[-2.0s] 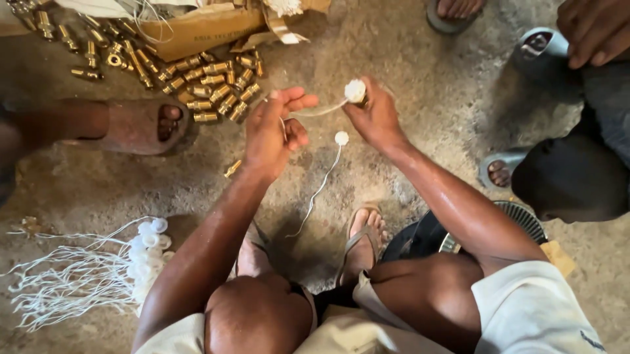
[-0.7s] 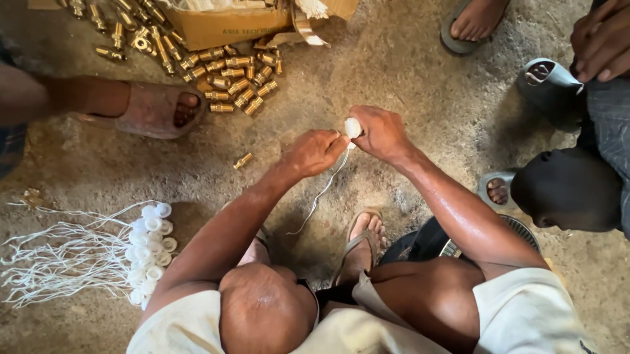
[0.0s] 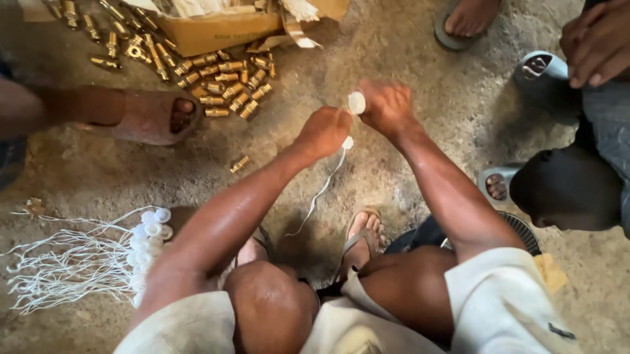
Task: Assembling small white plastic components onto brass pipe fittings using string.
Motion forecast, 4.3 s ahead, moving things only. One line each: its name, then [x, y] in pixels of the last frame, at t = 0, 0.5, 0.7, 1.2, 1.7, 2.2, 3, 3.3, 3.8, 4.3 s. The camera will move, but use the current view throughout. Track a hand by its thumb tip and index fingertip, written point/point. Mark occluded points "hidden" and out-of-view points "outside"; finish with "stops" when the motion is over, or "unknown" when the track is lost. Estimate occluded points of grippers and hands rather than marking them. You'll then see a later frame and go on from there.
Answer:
white plastic cap with string: [356, 102] [351, 122] [364, 113] [343, 111] [339, 117] [335, 119] [350, 119] hidden hidden hidden
left hand: [351, 119]/[342, 129] [329, 130]/[323, 131] [350, 128]/[337, 132] [339, 131]/[332, 142] [333, 143]/[325, 149] [321, 122]/[306, 134] [350, 117]/[343, 118] [347, 111]/[338, 118] unknown
right hand: [359, 95]/[362, 98] [352, 122]/[355, 115] [354, 123]/[359, 115] [350, 111]/[348, 105] [344, 123]/[344, 115] [338, 124]/[341, 121] [339, 141]/[342, 152] [332, 130]/[336, 146] [337, 136]/[336, 136] [341, 142]/[347, 142]

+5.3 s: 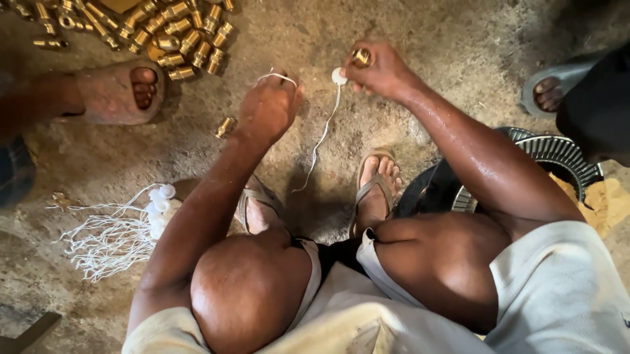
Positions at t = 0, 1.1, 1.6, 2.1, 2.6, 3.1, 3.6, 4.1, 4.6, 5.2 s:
white plastic cap with string: [279, 78] hidden [300, 89] [299, 80] [298, 75] [308, 77] [315, 84] [317, 79] stops
brass pipe fitting: [361, 57] [373, 66] [368, 72] [362, 70] [318, 112] [326, 97] [335, 82] [345, 66] hidden hidden
left hand: [303, 89]/[293, 88] [326, 145]/[318, 162] [325, 127]/[326, 142] [325, 161]/[317, 163] [305, 191]/[304, 191] [317, 188]/[318, 186] [311, 189]/[313, 186] [308, 169]/[305, 169] [298, 159]/[295, 161] outside
right hand: [344, 68]/[351, 67] [360, 80]/[360, 73] [357, 87]/[358, 83] [350, 80]/[346, 69] [318, 102]/[308, 102] [341, 92]/[329, 89] [332, 97]/[317, 91] [329, 84]/[331, 66] outside [333, 45]/[328, 38]

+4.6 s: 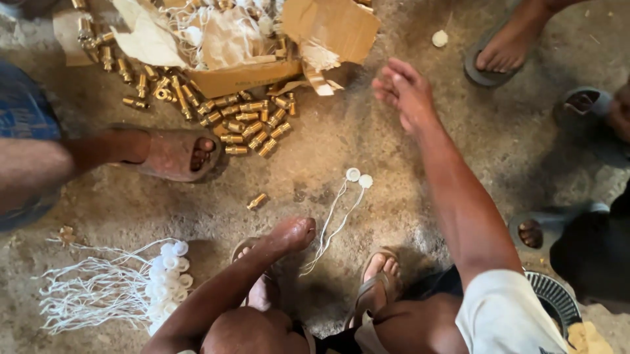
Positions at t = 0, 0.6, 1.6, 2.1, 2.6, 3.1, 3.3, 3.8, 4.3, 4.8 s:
white plastic cap with string: hidden hidden hidden [276, 4] [303, 33] [349, 82] [392, 76] [415, 90] [382, 122] [392, 120]
brass pipe fitting: hidden hidden hidden hidden outside [364, 90] [401, 95] [410, 120] [405, 127] [400, 133]
left hand: [313, 229]/[309, 230] [241, 34]/[239, 41] [282, 25]/[296, 17] [283, 9]/[272, 1] outside [344, 75]/[351, 95] [368, 127]/[365, 138] [377, 152]/[383, 140] [396, 189]/[396, 217] [372, 139]/[373, 122]
right hand: [394, 82]/[391, 72] [367, 143]/[363, 138] [343, 160]/[338, 155] [351, 156]/[344, 152] [363, 125]/[354, 116] [352, 106]/[347, 57] [377, 101]/[379, 66] [416, 109]/[384, 95] [373, 143]/[365, 117] [376, 124]/[386, 105]

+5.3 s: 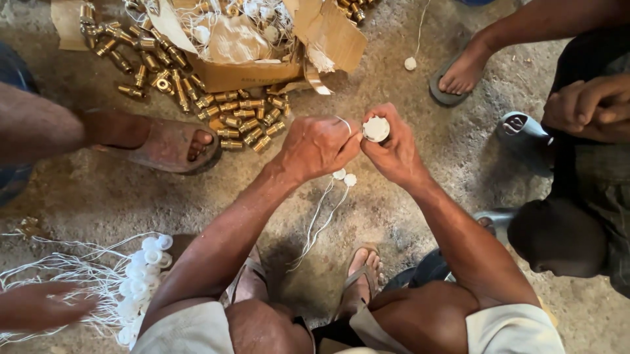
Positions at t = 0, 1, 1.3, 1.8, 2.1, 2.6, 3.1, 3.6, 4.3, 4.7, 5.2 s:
white plastic cap with string: [376, 129] [369, 147] [354, 145] [362, 140] [348, 149] [276, 129] [280, 146] [334, 162] [325, 172] [328, 176] [328, 183]
brass pipe fitting: hidden hidden hidden hidden [355, 151] [348, 160] [367, 152] [376, 152] [371, 156] [367, 161] [368, 121]
left hand: [358, 138]/[345, 142] [355, 149]/[344, 152] [356, 169]/[350, 173] [356, 160]/[348, 166] [356, 143]/[341, 142] [294, 136]/[288, 127] [316, 169]/[311, 180] [337, 169]/[329, 176] [314, 263]/[301, 236] [314, 279]/[312, 280] [327, 248]/[325, 241]
right hand: [362, 138]/[368, 123] [364, 148]/[372, 144] [364, 140]/[369, 138] [372, 137]/[375, 138] [350, 160]/[353, 160] [341, 165]/[345, 162] [355, 160]/[362, 162] [360, 159]/[367, 157] [356, 163]/[361, 166] [355, 168]/[358, 165] [384, 112]/[394, 96]

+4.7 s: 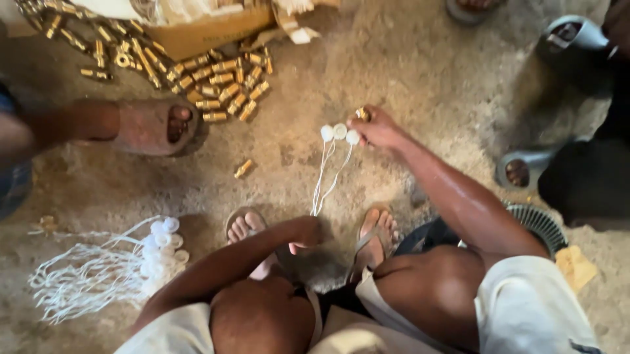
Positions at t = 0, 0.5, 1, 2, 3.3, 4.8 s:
brass pipe fitting: [362, 114] [359, 64] [356, 10] stops
left hand: [323, 240]/[323, 239] [330, 210]/[329, 202] [262, 77]/[261, 75] outside outside [213, 27]/outside
right hand: [348, 123]/[354, 119] [379, 49]/[390, 25] [368, 118]/[366, 101] [355, 118]/[354, 107] [343, 98]/[339, 88] [225, 15]/outside

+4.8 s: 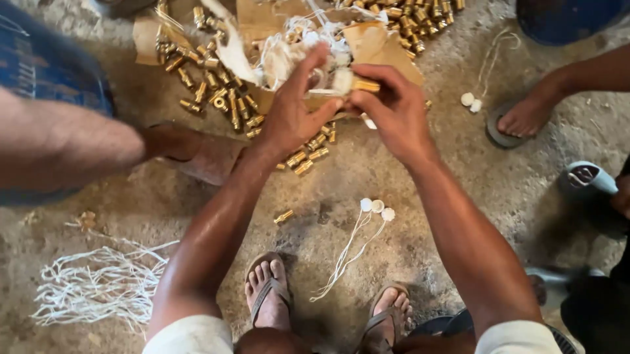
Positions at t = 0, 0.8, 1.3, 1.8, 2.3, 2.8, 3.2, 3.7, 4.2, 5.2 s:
white plastic cap with string: [342, 81] outside [512, 73] [507, 84] [465, 108] [461, 112] [465, 123] [439, 134] [393, 177] hidden
brass pipe fitting: [365, 86] outside [561, 92] [527, 91] [479, 109] [468, 131] [464, 136] [446, 150] hidden hidden
left hand: [334, 99]/[325, 55] [334, 148]/[339, 145] [333, 180]/[338, 177] [333, 180]/[334, 163] [476, 140]/[477, 78] [448, 161]/[434, 140] [424, 176]/[442, 203] [420, 146]/[411, 140] [380, 187]/[370, 188] unknown
right hand: [352, 94]/[351, 75] outside [593, 92]/[562, 79] [557, 84]/[532, 75] [501, 103]/[476, 95] [443, 127]/[456, 89] [427, 132]/[443, 113] [424, 144]/[435, 123] [384, 187]/[390, 177] [409, 180]/[412, 174]

